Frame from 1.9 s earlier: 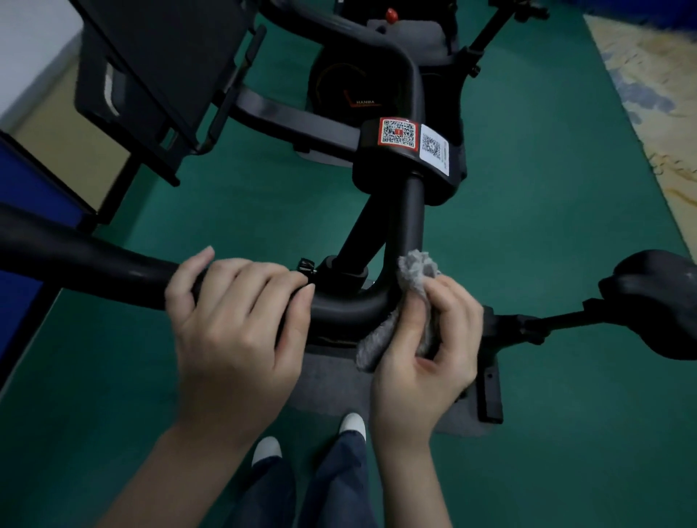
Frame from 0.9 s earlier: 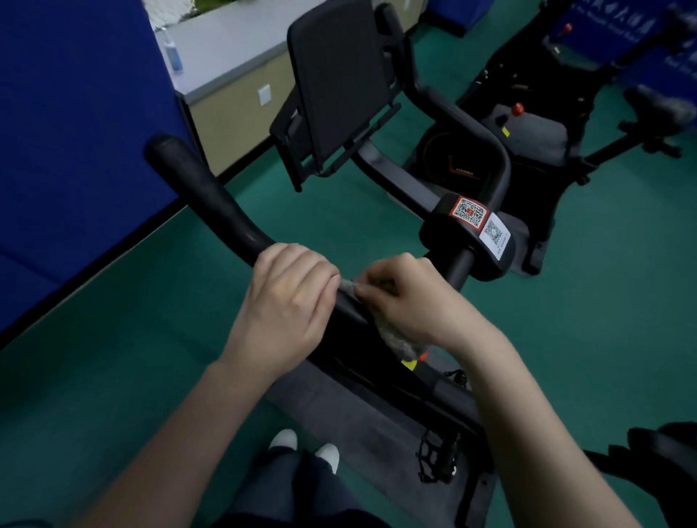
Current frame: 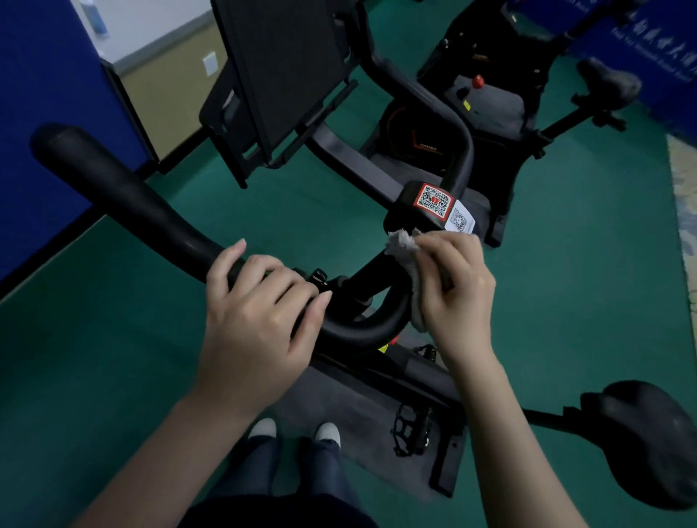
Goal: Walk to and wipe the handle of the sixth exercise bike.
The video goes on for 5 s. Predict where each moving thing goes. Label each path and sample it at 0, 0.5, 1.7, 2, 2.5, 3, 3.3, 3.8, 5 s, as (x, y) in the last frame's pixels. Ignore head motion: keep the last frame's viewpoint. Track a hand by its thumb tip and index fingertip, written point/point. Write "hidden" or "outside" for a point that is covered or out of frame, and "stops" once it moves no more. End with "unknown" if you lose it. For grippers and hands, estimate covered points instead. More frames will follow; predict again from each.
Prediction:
gray cleaning cloth: (407, 259) (427, 258) (392, 326) (382, 347) (432, 345) (384, 257) (340, 307) (334, 299) outside
left hand: (317, 284)/(305, 297) (354, 303)/(342, 315) (339, 299)/(328, 315) (336, 298)/(325, 314) (346, 299)/(330, 315) (335, 286)/(322, 296) (303, 278)/(293, 293) (308, 276)/(298, 290) (447, 471)/(455, 414)
right hand: (422, 250)/(414, 242) (445, 259)/(439, 250) (402, 290)/(394, 287) (380, 312)/(372, 309) (435, 328)/(431, 326) (380, 246)/(370, 249) (339, 301)/(333, 304) (337, 287)/(335, 298) (545, 513)/(537, 509)

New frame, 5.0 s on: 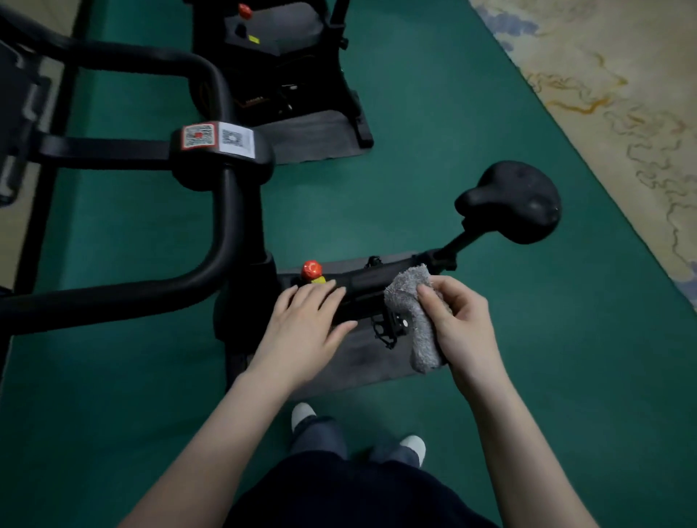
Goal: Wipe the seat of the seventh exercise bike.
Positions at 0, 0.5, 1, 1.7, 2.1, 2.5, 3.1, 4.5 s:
gray cleaning cloth: (415, 312) (630, 415) outside (646, 247) (660, 214) outside (673, 169) (492, 191)
left hand: (354, 317)/(343, 278) (475, 375)/(457, 347) (538, 355)/(519, 323) (536, 254)/(512, 237) (540, 247)/(509, 236) (614, 240)/(578, 232) (584, 224)/(549, 227) (494, 206)/(478, 216)
right hand: (417, 288)/(408, 289) (629, 385)/(620, 387) outside (641, 230)/(636, 232) (648, 201)/(654, 197) outside (654, 162)/(663, 161) (492, 185)/(492, 189)

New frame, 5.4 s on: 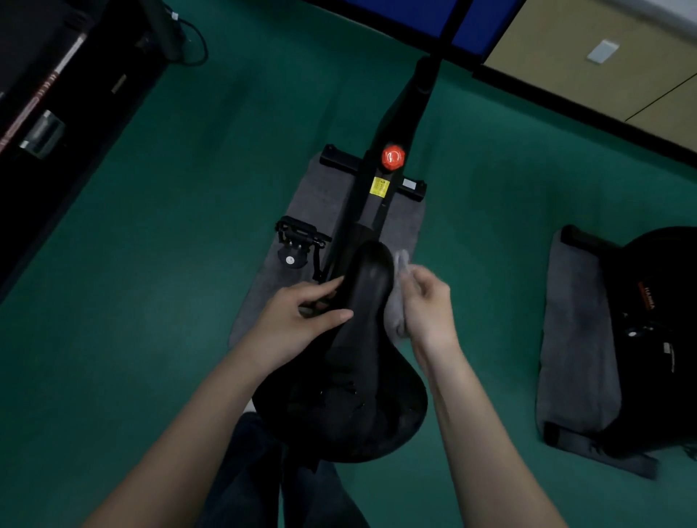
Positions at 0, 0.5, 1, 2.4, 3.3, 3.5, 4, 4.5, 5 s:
gray cleaning cloth: (397, 295) (361, 286) (324, 273) (401, 355) (425, 389) (428, 379) (426, 387) (429, 418) (408, 434)
left hand: (347, 313)/(345, 273) (330, 323)/(331, 297) (302, 424)/(285, 334) (299, 454)/(285, 338) (295, 452)/(293, 342) (293, 453)/(291, 342) (296, 450)/(288, 339) (296, 448)/(287, 339) (283, 456)/(284, 339)
right hand: (400, 263)/(388, 286) (373, 293)/(365, 280) (345, 276)/(331, 272) (411, 343)/(401, 332) (428, 378)/(421, 368) (428, 365)/(420, 365) (434, 379)/(429, 372) (433, 423)/(430, 410) (409, 446)/(419, 431)

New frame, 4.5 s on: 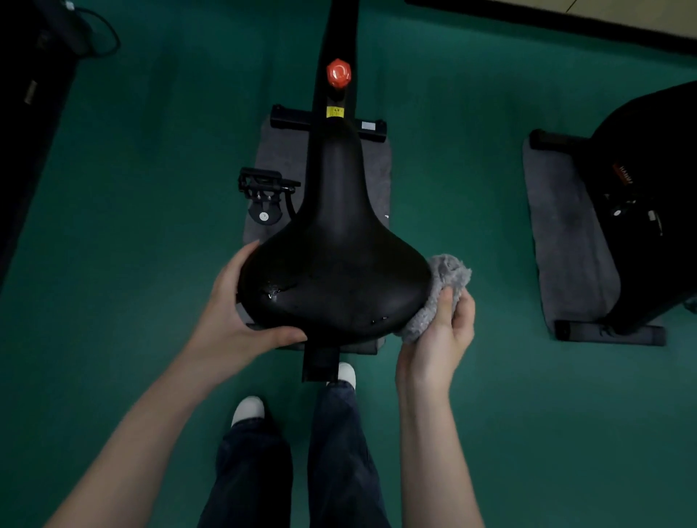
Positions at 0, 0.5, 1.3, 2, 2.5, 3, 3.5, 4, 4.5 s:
gray cleaning cloth: (438, 290) (418, 295) (343, 256) (310, 268) (266, 282) (261, 279) (259, 285) (233, 332) (238, 323)
left hand: (304, 338)/(267, 240) (293, 348)/(263, 240) (288, 345)/(265, 239) (295, 341)/(240, 250) (295, 338)/(235, 268) (297, 338)/(240, 269) (295, 340)/(246, 279) (327, 336)/(283, 312) (329, 338)/(290, 316)
right hand: (442, 292)/(437, 281) (422, 304)/(428, 290) (355, 247)/(351, 237) (316, 255)/(307, 246) (264, 272)/(251, 263) (257, 268)/(248, 262) (255, 265)/(245, 259) (225, 337)/(230, 337) (226, 334)/(232, 340)

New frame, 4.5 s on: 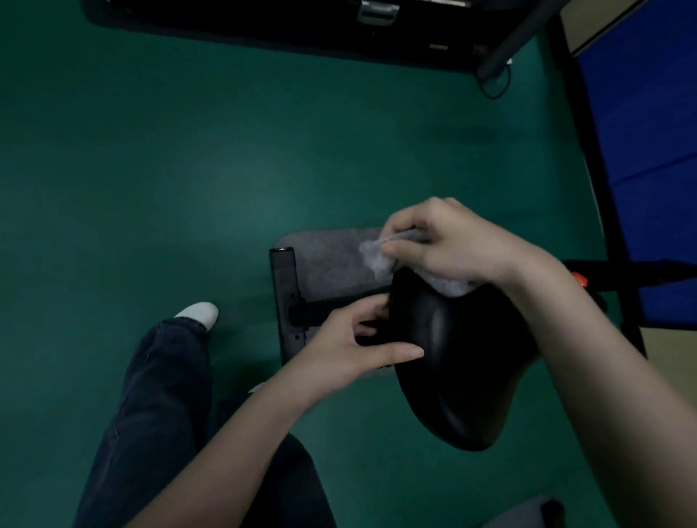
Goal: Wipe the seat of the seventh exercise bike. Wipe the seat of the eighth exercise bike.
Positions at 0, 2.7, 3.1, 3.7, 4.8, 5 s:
gray cleaning cloth: (397, 256) hidden (442, 315) (450, 441) outside hidden
left hand: (423, 353)/(423, 305) (399, 288)/(446, 249) (404, 287)/(448, 249) (409, 281)/(448, 243) outside outside

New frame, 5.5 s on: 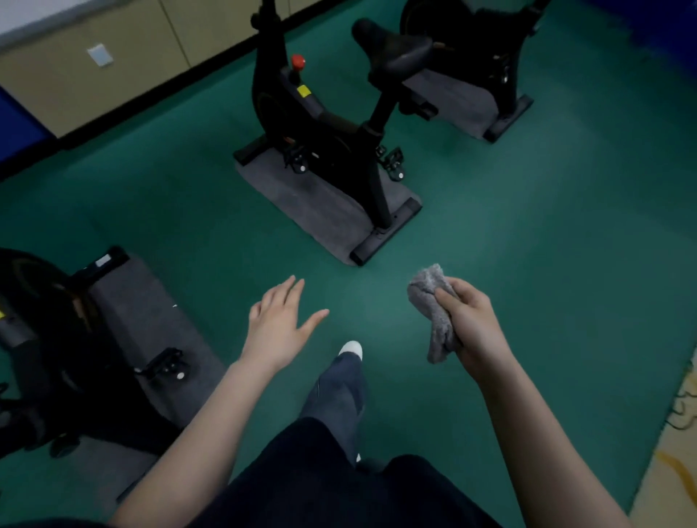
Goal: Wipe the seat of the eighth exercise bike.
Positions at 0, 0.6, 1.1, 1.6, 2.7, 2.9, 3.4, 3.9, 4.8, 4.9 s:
gray cleaning cloth: (435, 309) (438, 167) (514, 117) (521, 74) (406, 4) (375, 10) (379, 40) (356, 31) (352, 23) (361, 25)
left hand: (323, 308)/(298, 276) (353, 167)/(330, 151) (419, 130)/(389, 123) (440, 88)/(408, 83) (422, 45)/(372, 57) (420, 51)/(373, 64) (417, 63)/(374, 64) (417, 50)/(375, 58) (373, 48)/(366, 33) (373, 48)/(366, 32)
right hand: (433, 292)/(425, 284) (436, 154)/(430, 148) (509, 106)/(503, 101) (515, 66)/(513, 59) outside (377, 4)/(369, 6) (384, 35)/(379, 38) (359, 22)/(354, 30) (350, 17)/(345, 21) (360, 20)/(355, 25)

